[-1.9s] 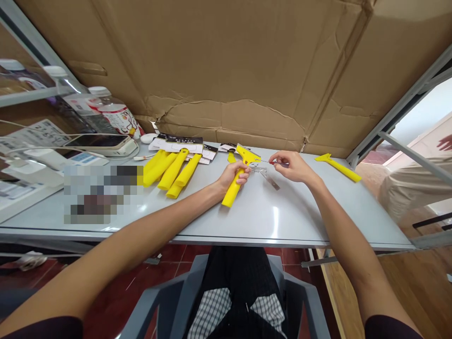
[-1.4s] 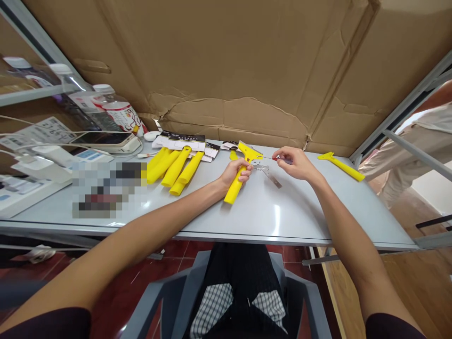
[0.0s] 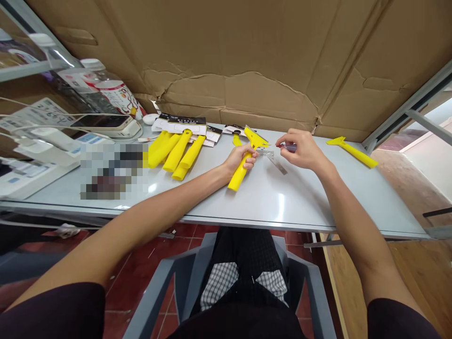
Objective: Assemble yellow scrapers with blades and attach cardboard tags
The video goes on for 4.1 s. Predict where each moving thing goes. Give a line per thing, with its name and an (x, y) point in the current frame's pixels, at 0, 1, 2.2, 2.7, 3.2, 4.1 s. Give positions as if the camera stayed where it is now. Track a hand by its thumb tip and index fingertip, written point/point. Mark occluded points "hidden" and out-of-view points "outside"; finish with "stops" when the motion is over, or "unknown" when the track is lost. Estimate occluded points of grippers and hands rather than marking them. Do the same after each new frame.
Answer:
small purple and red screwdriver: (285, 147) (287, 145) (287, 144) (285, 140) stops
right hand: (285, 150)/(277, 149) (286, 149)/(279, 147) (283, 146)/(278, 143) (281, 144)/(281, 139) (279, 140)/(281, 135) (279, 137)/(281, 136)

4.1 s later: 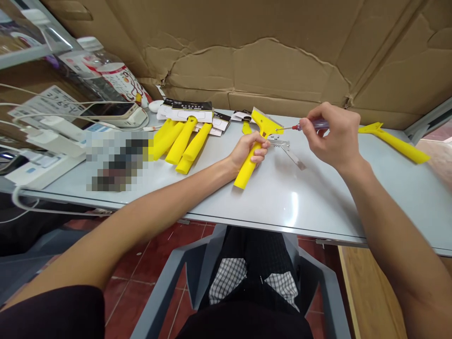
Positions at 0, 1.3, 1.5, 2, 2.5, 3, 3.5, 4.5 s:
right hand: (300, 122)/(302, 121) (297, 122)/(302, 115) (292, 131)/(296, 121) (308, 115)/(307, 111) (305, 118)/(301, 116) (302, 129)/(301, 123) (303, 121)/(303, 119) (300, 124)/(299, 119)

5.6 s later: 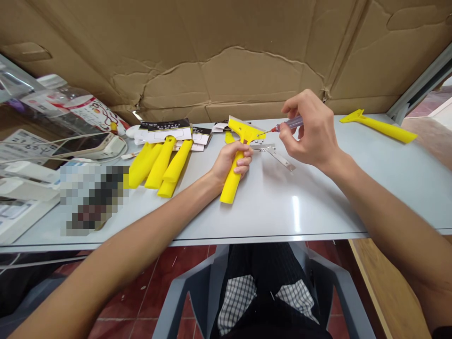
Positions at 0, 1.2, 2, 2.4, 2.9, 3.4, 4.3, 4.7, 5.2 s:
right hand: (280, 124)/(279, 116) (277, 125)/(276, 123) (281, 125)/(278, 125) (276, 126)/(274, 123) (274, 124)/(278, 122) (275, 123)/(278, 125) (277, 124)/(282, 118) (275, 121)/(280, 121) (277, 128)/(274, 122)

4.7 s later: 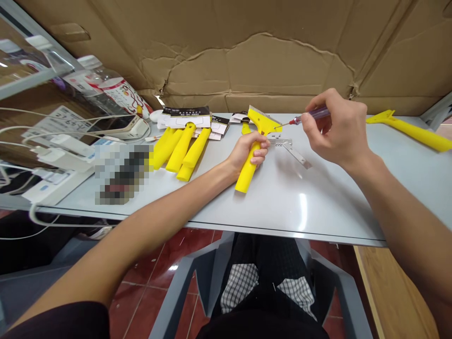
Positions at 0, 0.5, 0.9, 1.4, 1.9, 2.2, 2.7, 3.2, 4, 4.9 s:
small purple and red screwdriver: (306, 118) (303, 119) (302, 116) (298, 120) (300, 122) (300, 121) (300, 122) (300, 124) (301, 127) hidden
left hand: (267, 139)/(260, 138) (268, 139)/(261, 138) (267, 139)/(259, 137) (264, 137)/(256, 136) (266, 140)/(259, 138) (266, 139)/(259, 138) (266, 139)/(259, 138) (266, 139)/(258, 137) (265, 138)/(259, 138) (265, 126)/(266, 123)
right hand: (300, 115)/(305, 115) (301, 123)/(298, 116) (300, 120)/(294, 113) (300, 121)/(300, 119) (295, 120)/(304, 124) (298, 115)/(303, 123) (299, 119)/(298, 125) (298, 114)/(299, 124) (295, 123)/(296, 133) unknown

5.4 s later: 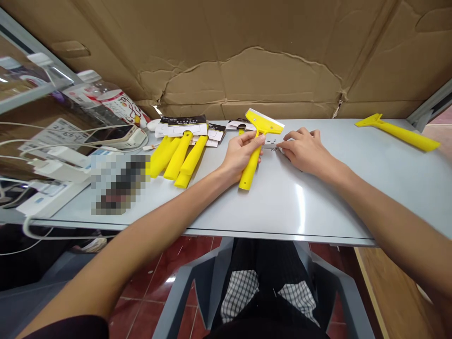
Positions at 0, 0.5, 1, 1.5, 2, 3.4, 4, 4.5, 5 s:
left hand: (271, 136)/(264, 138) (273, 136)/(263, 138) (273, 137)/(263, 138) (278, 145)/(268, 138) stops
right hand: (284, 148)/(276, 150) (278, 153)/(275, 157) (279, 153)/(277, 159) (284, 131)/(276, 131) (283, 133)/(280, 134) (289, 137)/(278, 137) stops

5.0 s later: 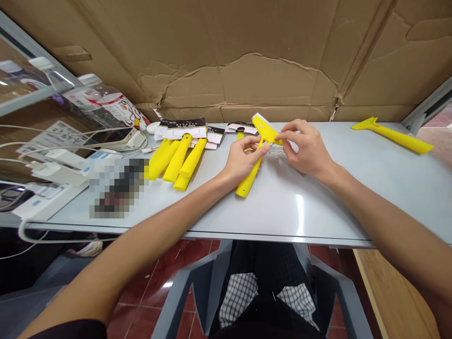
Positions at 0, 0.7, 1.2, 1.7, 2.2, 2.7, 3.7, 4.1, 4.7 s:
yellow scraper with blade: (258, 158) (258, 154) (251, 154) (248, 145) (253, 153) (253, 153) (255, 155) (261, 164) (262, 165)
left hand: (275, 147)/(265, 143) (268, 152)/(274, 141) (266, 139)/(268, 121) (255, 126)/(252, 117) (258, 137)/(254, 128) (260, 133)/(253, 127) (263, 139)/(258, 130) (272, 146)/(268, 138) (276, 146)/(270, 140)
right hand: (286, 141)/(274, 142) (283, 139)/(285, 133) (285, 135)/(279, 135) (278, 146)/(271, 150) (282, 146)/(276, 153) (281, 144)/(275, 150) (282, 139)/(276, 142) (274, 137)/(270, 137) (276, 137)/(274, 135)

